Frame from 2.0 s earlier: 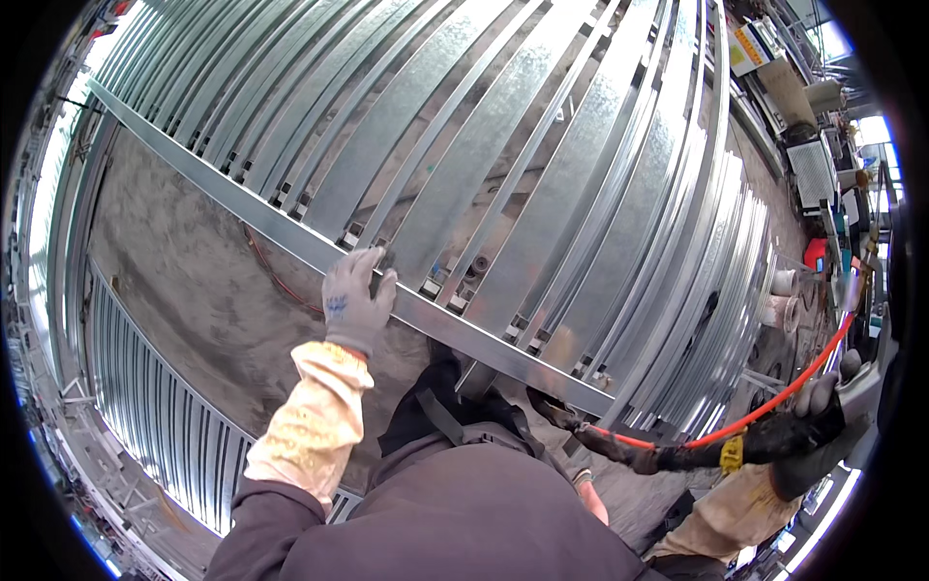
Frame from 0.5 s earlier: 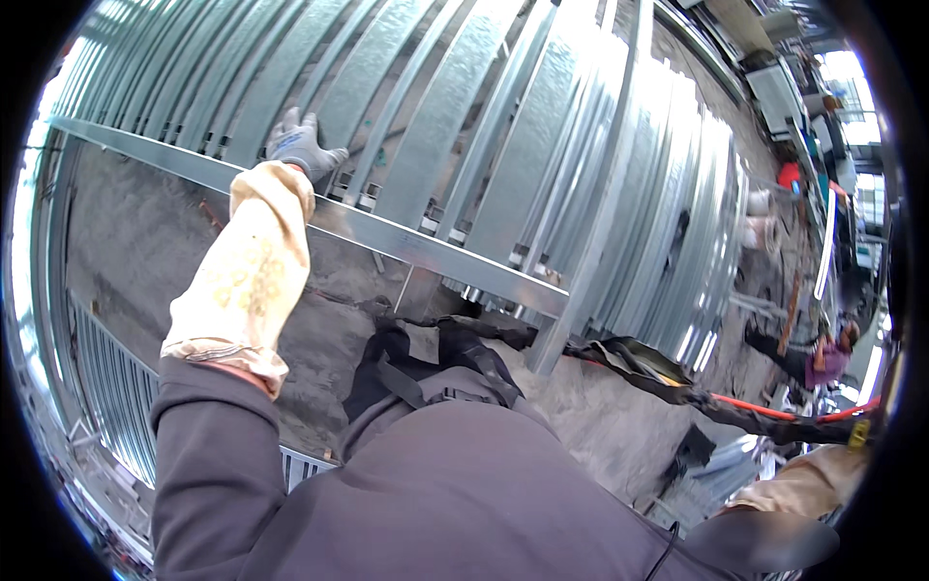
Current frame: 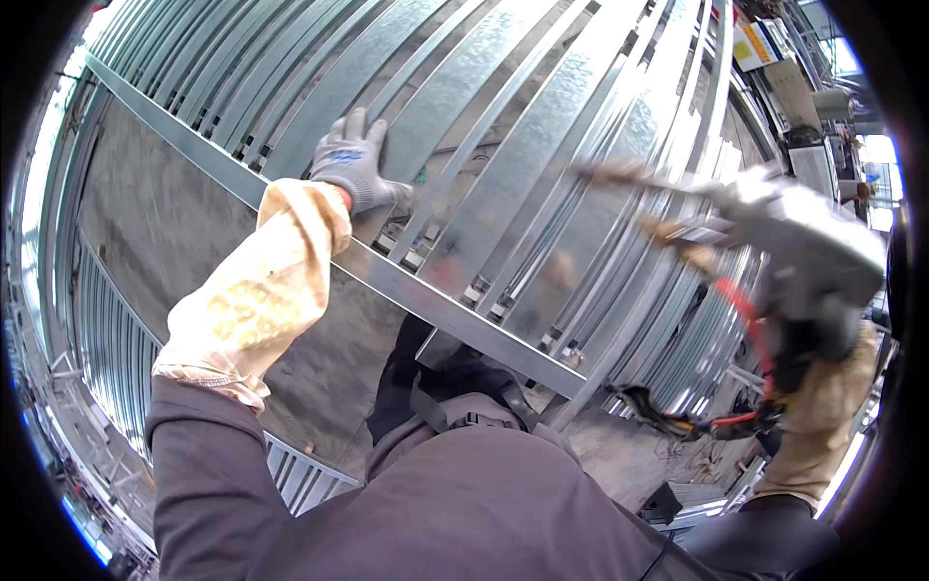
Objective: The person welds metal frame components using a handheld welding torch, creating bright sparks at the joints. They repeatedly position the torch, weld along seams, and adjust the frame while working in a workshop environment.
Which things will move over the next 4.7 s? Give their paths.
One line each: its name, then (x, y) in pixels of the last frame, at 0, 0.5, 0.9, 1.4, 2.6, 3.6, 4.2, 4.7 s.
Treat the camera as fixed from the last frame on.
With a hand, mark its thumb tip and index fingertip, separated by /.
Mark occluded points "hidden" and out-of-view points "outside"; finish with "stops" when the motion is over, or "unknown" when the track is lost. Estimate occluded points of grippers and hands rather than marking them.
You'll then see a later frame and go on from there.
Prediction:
silver handheld welding torch with red cable: (791, 240) (473, 197) (464, 181) (439, 162) (432, 170) (440, 175) stops
left hand: (403, 190)/(378, 119) (412, 183)/(393, 118) (406, 180)/(394, 125) stops
right hand: (822, 305)/(774, 247) (475, 238)/(452, 199) (464, 211)/(452, 199) (438, 190)/(431, 186) (432, 191)/(432, 203) (439, 197)/(438, 206) (443, 196)/(441, 210) (447, 198)/(443, 211)

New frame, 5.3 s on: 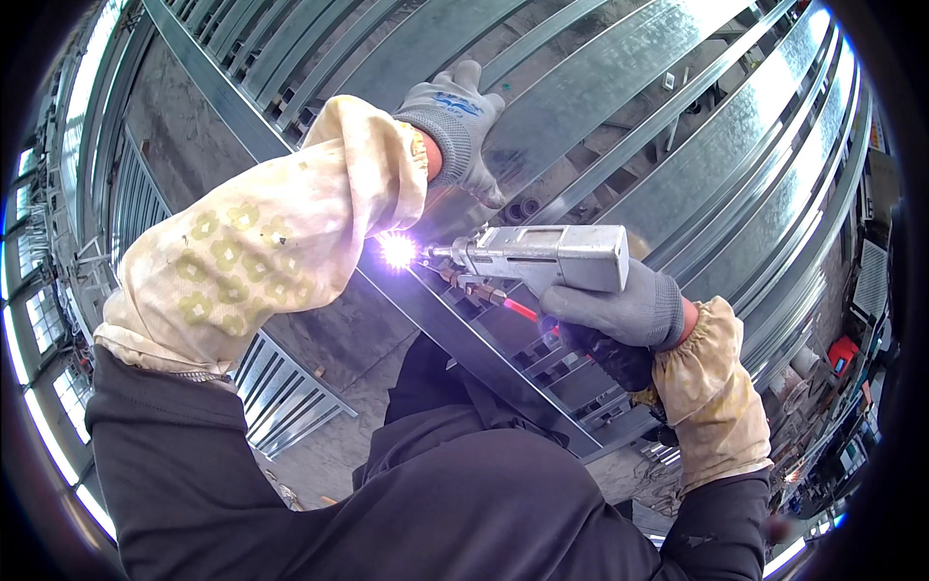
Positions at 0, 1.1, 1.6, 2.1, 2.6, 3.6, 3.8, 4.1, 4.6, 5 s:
silver handheld welding torch with red cable: (549, 256) (556, 267) (559, 275) (565, 281) (568, 287) (594, 320) stops
left hand: (485, 194)/(479, 115) (484, 194)/(477, 115) (482, 192)/(475, 115) (483, 194)/(478, 112) (485, 193)/(480, 110) (540, 216)/(556, 110) unknown
right hand: (544, 303)/(529, 282) (551, 318)/(537, 292) (556, 324)/(541, 297) (561, 327)/(544, 295) (565, 335)/(548, 306) (590, 368)/(576, 339) (583, 364)/(567, 338) (582, 360)/(566, 337) (581, 364)/(569, 348) (583, 366)/(569, 345)

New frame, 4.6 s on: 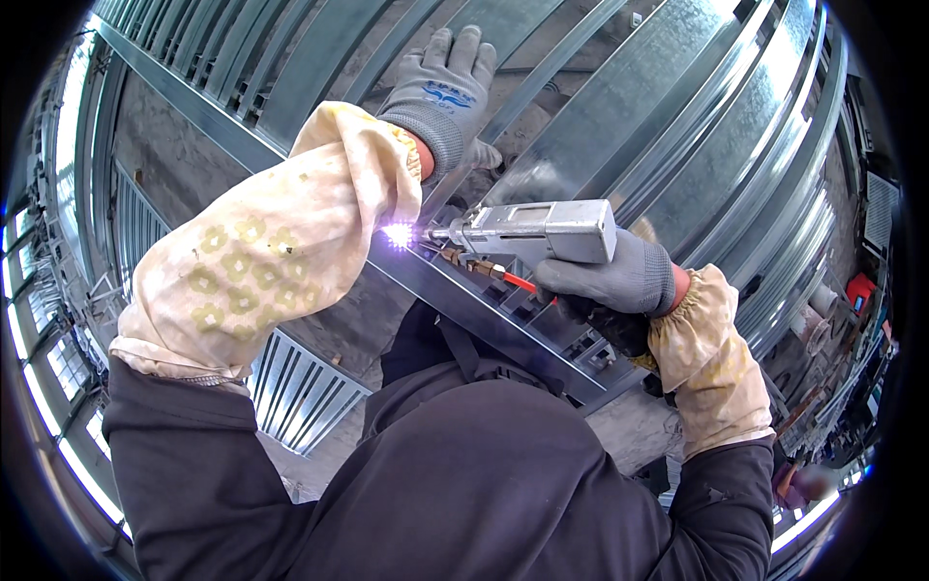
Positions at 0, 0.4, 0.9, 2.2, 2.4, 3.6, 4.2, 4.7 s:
silver handheld welding torch with red cable: (537, 231) (540, 235) (546, 241) (586, 267) (575, 260) (573, 260) (577, 267) (582, 274)
left hand: (487, 150)/(483, 44) (486, 150)/(482, 43) (486, 146)/(482, 42) (532, 196)/(538, 95) stops
right hand: (536, 280)/(529, 269) (538, 281)/(530, 266) (542, 286)/(529, 269) (586, 311)/(568, 287) (575, 305)/(554, 279) (572, 301)/(556, 289) (577, 310)/(559, 295) (580, 318)/(560, 298)

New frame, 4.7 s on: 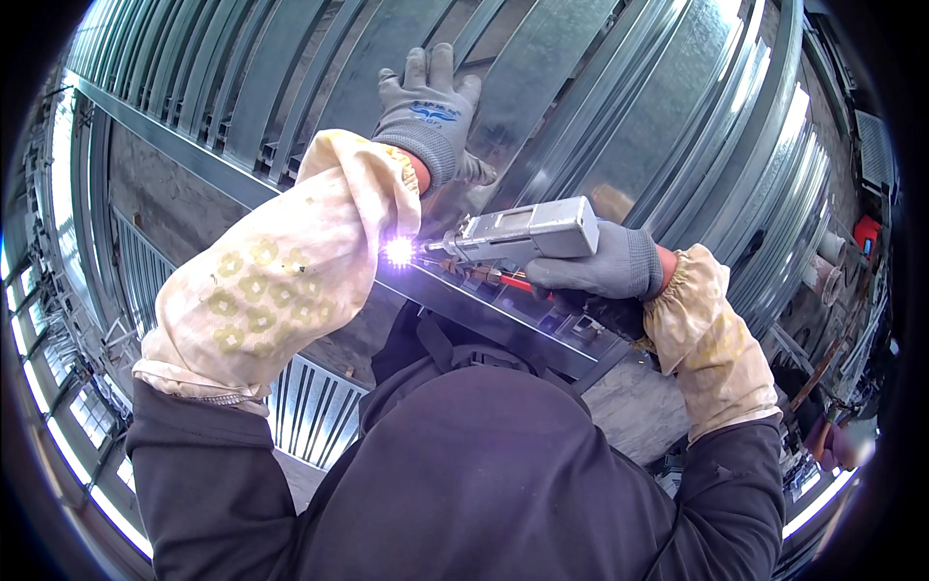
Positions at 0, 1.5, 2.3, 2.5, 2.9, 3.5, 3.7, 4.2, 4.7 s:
silver handheld welding torch with red cable: (528, 232) (542, 244) (549, 252) (550, 253) (555, 257) (560, 261) (562, 262) (568, 272) (621, 297)
left hand: (477, 172)/(468, 77) (474, 169)/(469, 74) (475, 170)/(467, 74) (475, 171)/(467, 73) (473, 173)/(467, 74) (471, 169)/(467, 74) (468, 169)/(467, 74) (475, 173)/(464, 73) (536, 198)/(536, 104)
right hand: (528, 277)/(514, 262) (545, 287)/(532, 274) (552, 291)/(531, 264) (555, 292)/(532, 266) (558, 297)/(536, 269) (564, 300)/(543, 274) (565, 303)/(544, 274) (572, 313)/(550, 278) (626, 338)/(604, 297)

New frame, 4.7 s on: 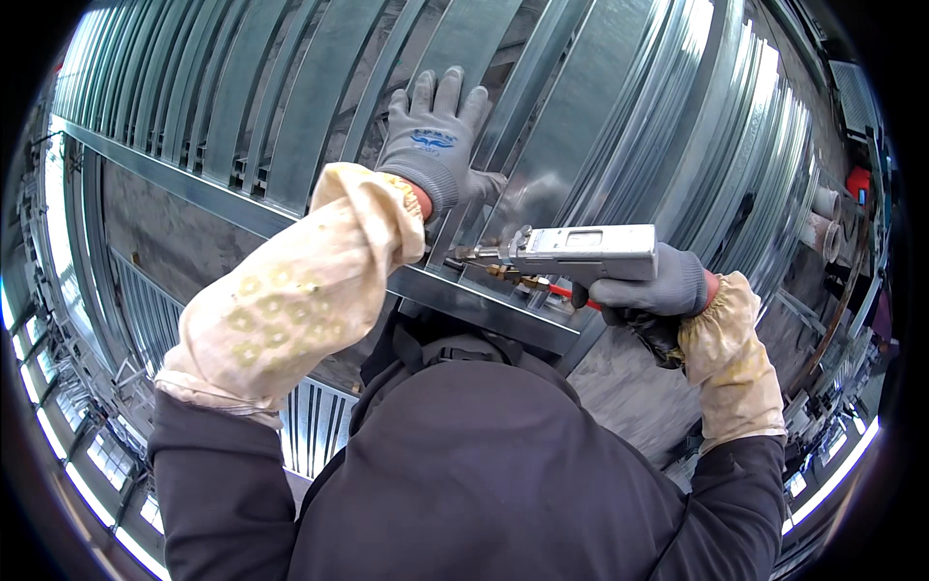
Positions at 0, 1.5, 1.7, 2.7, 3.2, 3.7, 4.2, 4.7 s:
silver handheld welding torch with red cable: (581, 253) (544, 244) (547, 243) (554, 251) (556, 256) (563, 249) (547, 251) (547, 251)
left hand: (487, 174)/(474, 84) (481, 171)/(485, 98) stops
right hand: (590, 293)/(565, 258) (551, 281)/(534, 271) (555, 284)/(530, 256) (561, 291)/(541, 270) (560, 296)/(540, 274) (566, 290)/(543, 257) (551, 292)/(528, 266) (550, 292)/(534, 272)

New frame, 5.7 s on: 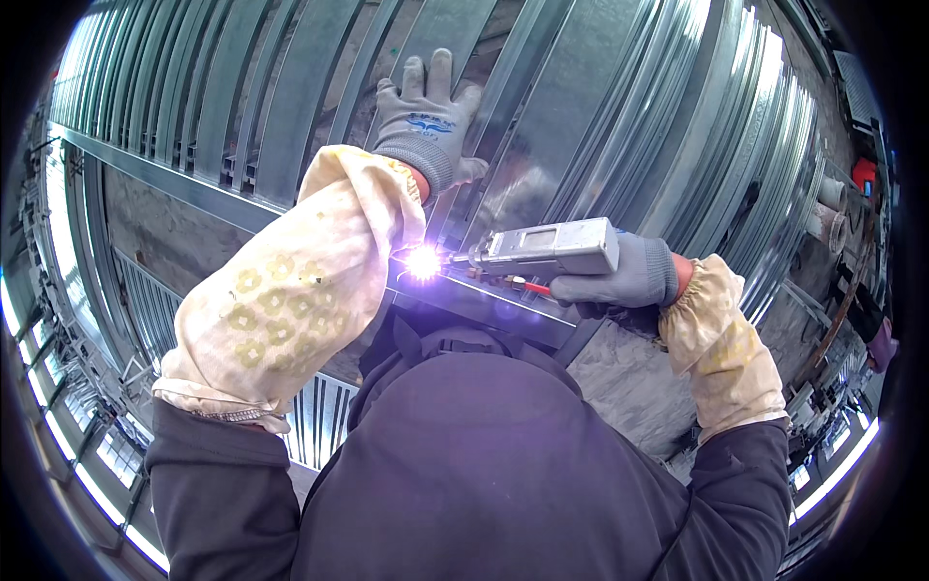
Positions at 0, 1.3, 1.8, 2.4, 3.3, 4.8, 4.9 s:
silver handheld welding torch with red cable: (549, 250) (553, 258) (544, 268) (549, 279) (643, 406) (611, 392) (618, 390)
left hand: (470, 164)/(470, 85) (471, 162)/(469, 88) (474, 162)/(469, 88) (475, 165)/(466, 89) (541, 321)/(564, 290) (583, 354)/(577, 342) (582, 354)/(577, 341)
right hand: (552, 291)/(532, 262) (557, 303)/(535, 263) (549, 313)/(520, 260) (553, 329)/(526, 267) (616, 449)/(634, 396) (595, 419)/(604, 384) (606, 415)/(612, 383)

